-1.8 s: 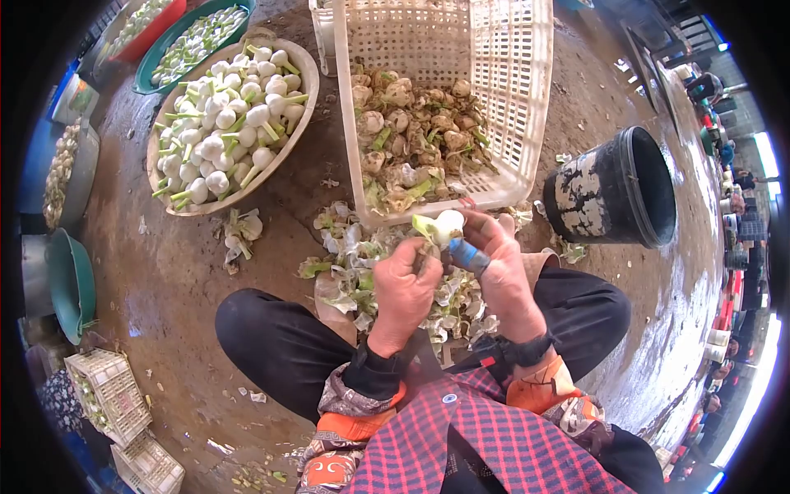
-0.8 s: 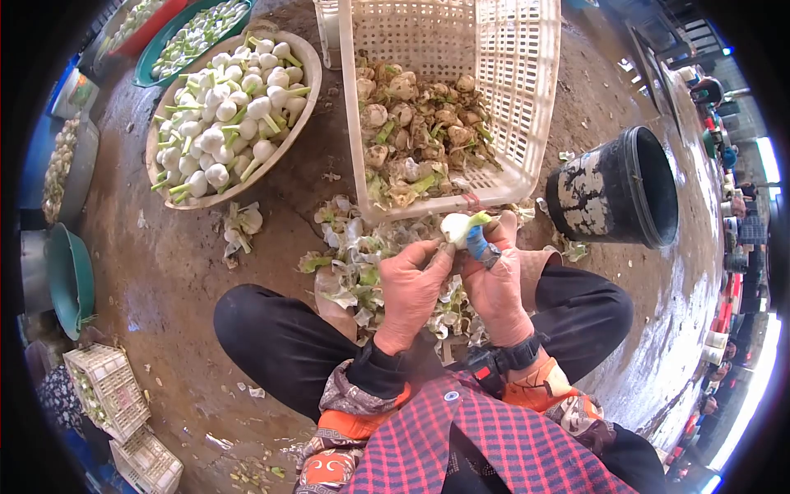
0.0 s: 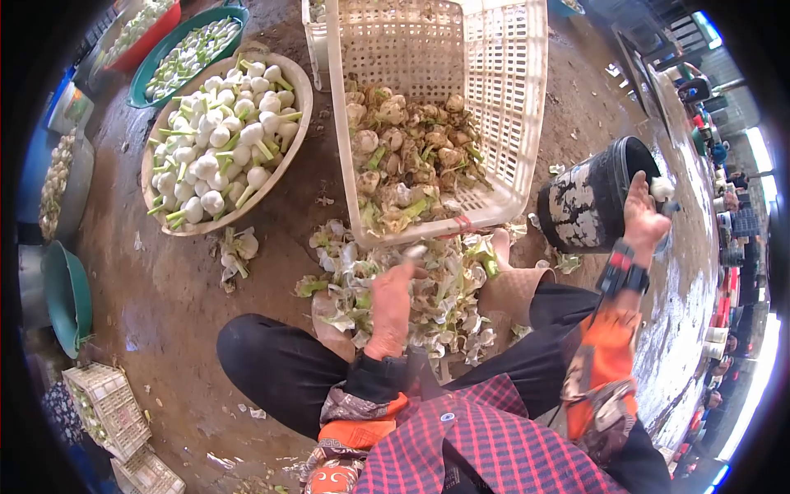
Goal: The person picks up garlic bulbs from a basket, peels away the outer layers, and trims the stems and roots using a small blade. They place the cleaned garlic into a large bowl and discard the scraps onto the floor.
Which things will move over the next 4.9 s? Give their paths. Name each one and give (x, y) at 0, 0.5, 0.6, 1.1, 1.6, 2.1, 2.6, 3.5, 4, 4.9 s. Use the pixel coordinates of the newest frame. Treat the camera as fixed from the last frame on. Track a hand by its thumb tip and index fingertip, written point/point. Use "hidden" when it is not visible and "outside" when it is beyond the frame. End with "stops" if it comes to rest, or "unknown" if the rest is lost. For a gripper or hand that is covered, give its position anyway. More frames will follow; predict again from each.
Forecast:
garlic bulb with long pale stem: hidden hidden hidden (415, 263) (432, 282) (447, 278) (444, 273) (445, 299) (411, 260) (416, 299)
left hand: (410, 265)/(421, 268) (418, 269)/(425, 255) (420, 263)/(426, 254) (436, 278)/(409, 244) (456, 301)/(441, 265) (438, 276)/(436, 264) (435, 288)/(435, 246) (443, 298)/(439, 250) (399, 249)/(407, 235) (443, 286)/(409, 245)
right hand: (662, 197)/(651, 180) (451, 169)/(459, 167) (455, 169)/(458, 163) (471, 237)/(474, 200) (459, 285)/(464, 251) (478, 276)/(483, 255) (461, 299)/(458, 265) (477, 270)/(484, 267) (467, 180)/(468, 179) (432, 253)/(433, 237)

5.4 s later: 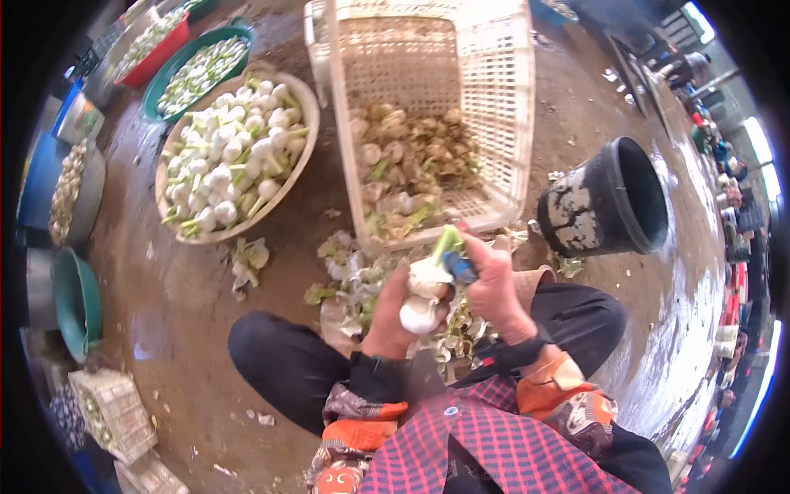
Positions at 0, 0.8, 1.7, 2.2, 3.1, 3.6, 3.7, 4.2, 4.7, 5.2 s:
garlic bulb with long pale stem: (418, 316) (420, 325) (415, 302) (411, 290) (405, 274) (307, 159) (263, 148) hidden hidden hidden
garlic bulb with green stem: (428, 278) (429, 291) (428, 262) (433, 249) (411, 223) (296, 122) (251, 113) hidden hidden hidden
left hand: (405, 270)/(442, 271) (396, 267)/(441, 271) (414, 264)/(412, 262) (442, 273)/(432, 259) (393, 241)/(397, 231) (310, 155)/(306, 139) (260, 140)/(254, 129) (264, 125)/(257, 115) (375, 101)/(356, 74) (450, 232)/(431, 196)
right hand: (450, 259)/(447, 236) (463, 295)/(454, 279) (550, 222)/(525, 205) (463, 269)/(456, 243) (439, 209)/(428, 208) (473, 137)/(460, 141) (455, 157)/(450, 161) (446, 128)/(452, 114) (436, 132)/(444, 86) (459, 207)/(452, 188)

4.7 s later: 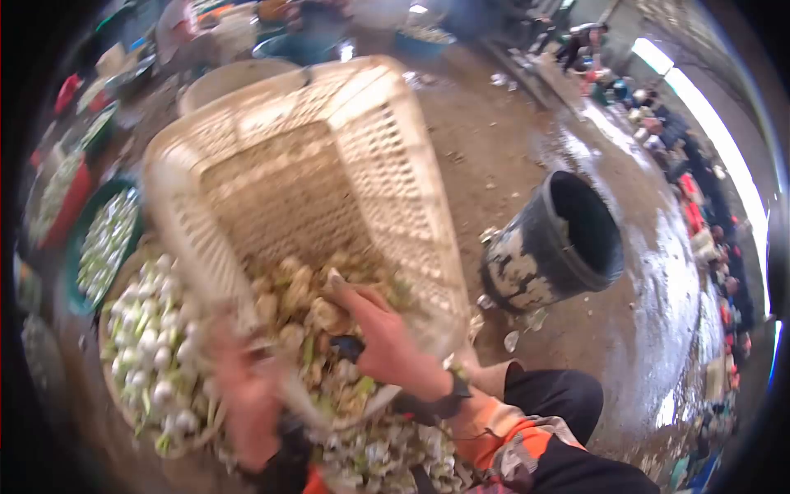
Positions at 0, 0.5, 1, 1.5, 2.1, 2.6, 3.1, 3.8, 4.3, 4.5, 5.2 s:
garlic bulb with bright green stem: hidden (392, 440) (394, 465) (402, 477) (391, 471) (399, 463) (381, 471) (396, 459) stops
left hand: (266, 347)/(229, 306) (408, 444)/(374, 425) (415, 469)/(372, 445) (422, 486)/(395, 458) (401, 479)/(376, 450) (384, 465)/(400, 445) (381, 485)/(382, 455) (386, 470)/(393, 446) (372, 467)/(381, 444) (390, 464)/(389, 443) (392, 461)/(391, 444)
right hand: (349, 335)/(335, 282) (408, 427)/(392, 396) (433, 450)/(404, 414) (417, 467)/(393, 429) (415, 459)/(402, 440) (418, 461)/(406, 457) (430, 404)/(425, 409) (414, 436)/(401, 436) (436, 443)/(419, 435) (430, 462)/(417, 456) (431, 458)/(418, 455)

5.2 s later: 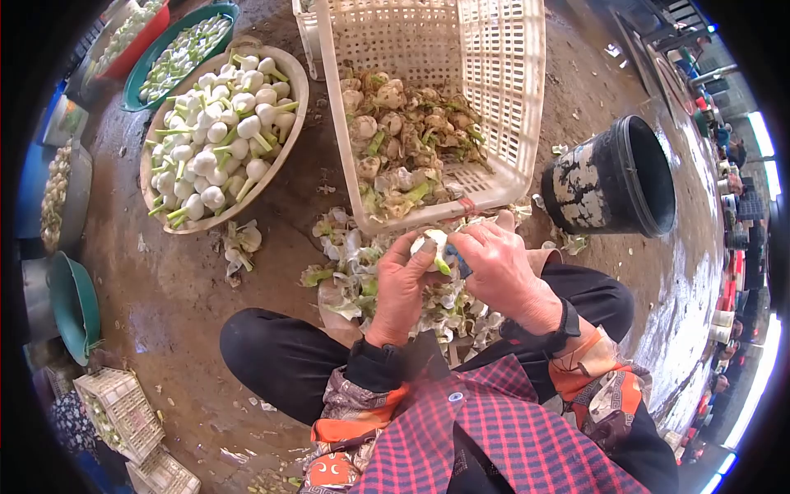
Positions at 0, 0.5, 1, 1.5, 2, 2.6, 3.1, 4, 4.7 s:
garlic bulb with bright green stem: (428, 248) (422, 243) (462, 293) (446, 242) (454, 231) (452, 241) (451, 238) (440, 226) hidden
left hand: (429, 244)/(433, 231) (417, 240)/(421, 229) (458, 292)/(463, 260) (413, 238)/(427, 235) (443, 250)/(437, 240) (441, 257)/(432, 269) (433, 241)/(439, 237) (427, 238)/(429, 233) (396, 236)/(401, 243)
right hand: (467, 263)/(459, 246) (464, 247)/(448, 230) (454, 220)/(443, 201) (456, 240)/(445, 225) (468, 229)/(457, 216) (462, 245)/(451, 233) (461, 247)/(450, 227) (457, 241)/(445, 209) (345, 33)/(335, 27)

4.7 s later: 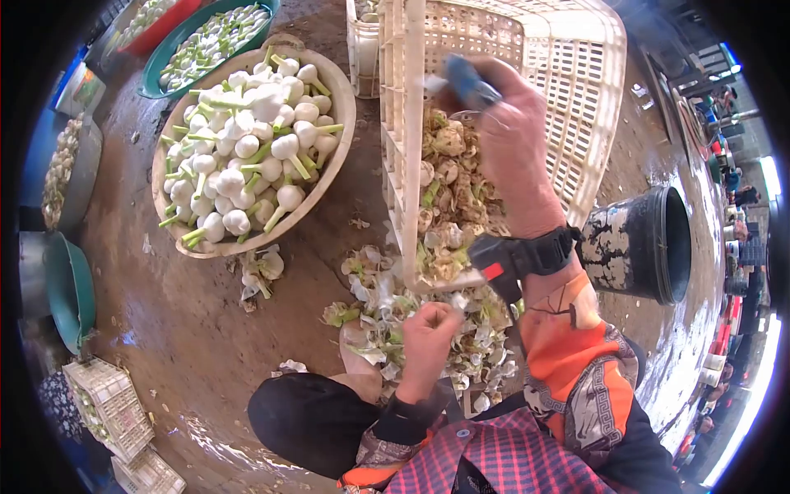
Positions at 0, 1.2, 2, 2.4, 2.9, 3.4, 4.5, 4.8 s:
large garlic bulb with green stem: hidden (477, 332) (483, 321) (492, 344) (505, 361) (466, 330) hidden hidden
round garlic bulb with green stem: hidden hidden hidden hidden hidden hidden (471, 317) (490, 343)
left hand: (452, 310)/(455, 316) (494, 340)/(465, 300) (489, 355)/(486, 310) (474, 364)/(487, 305) (521, 381)/(485, 289) (448, 314)/(465, 298) (492, 331)/(461, 288) (500, 348)/(484, 309)
right hand: (456, 84)/(442, 71) (504, 311)/(493, 296) (547, 283)/(534, 266) (554, 312)/(546, 275) (534, 298)/(527, 297) (527, 259)/(512, 237) (504, 306)/(492, 286) (507, 330)/(505, 295)

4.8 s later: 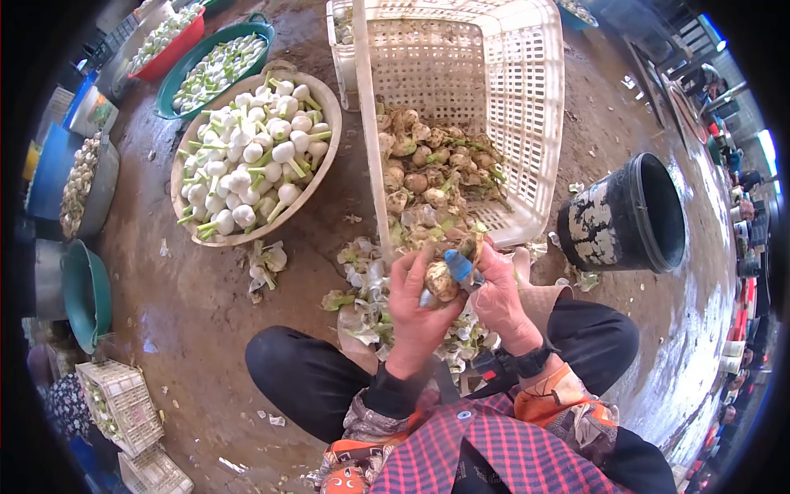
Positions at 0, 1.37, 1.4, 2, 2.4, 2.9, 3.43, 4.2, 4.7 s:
large garlic bulb with green stem: hidden (436, 331) (435, 329) (439, 332) (453, 328) (297, 168) (426, 245) (429, 297) (430, 330)
round garlic bulb with green stem: (442, 279) (432, 287) (431, 283) (439, 284) (476, 291) (274, 116) hidden hidden hidden
garlic bulb with pale green stem: hidden hidden hidden hidden hidden hidden (423, 196) (441, 264) (442, 285)
left hand: (459, 291)/(431, 247) (433, 301)/(445, 272) (427, 304)/(446, 273) (439, 288)/(450, 268) (473, 301)/(469, 268) (254, 151)/(281, 133) (434, 209)/(400, 180) (455, 275)/(423, 228) (434, 279)/(446, 266)
right hand: (450, 259)/(449, 234) (494, 245)/(486, 246) (494, 246)/(485, 250) (470, 291)/(464, 274) (501, 213)/(496, 207) (414, 125)/(406, 113) (457, 166)/(447, 160) (470, 245)/(461, 232) (467, 268)/(464, 253)

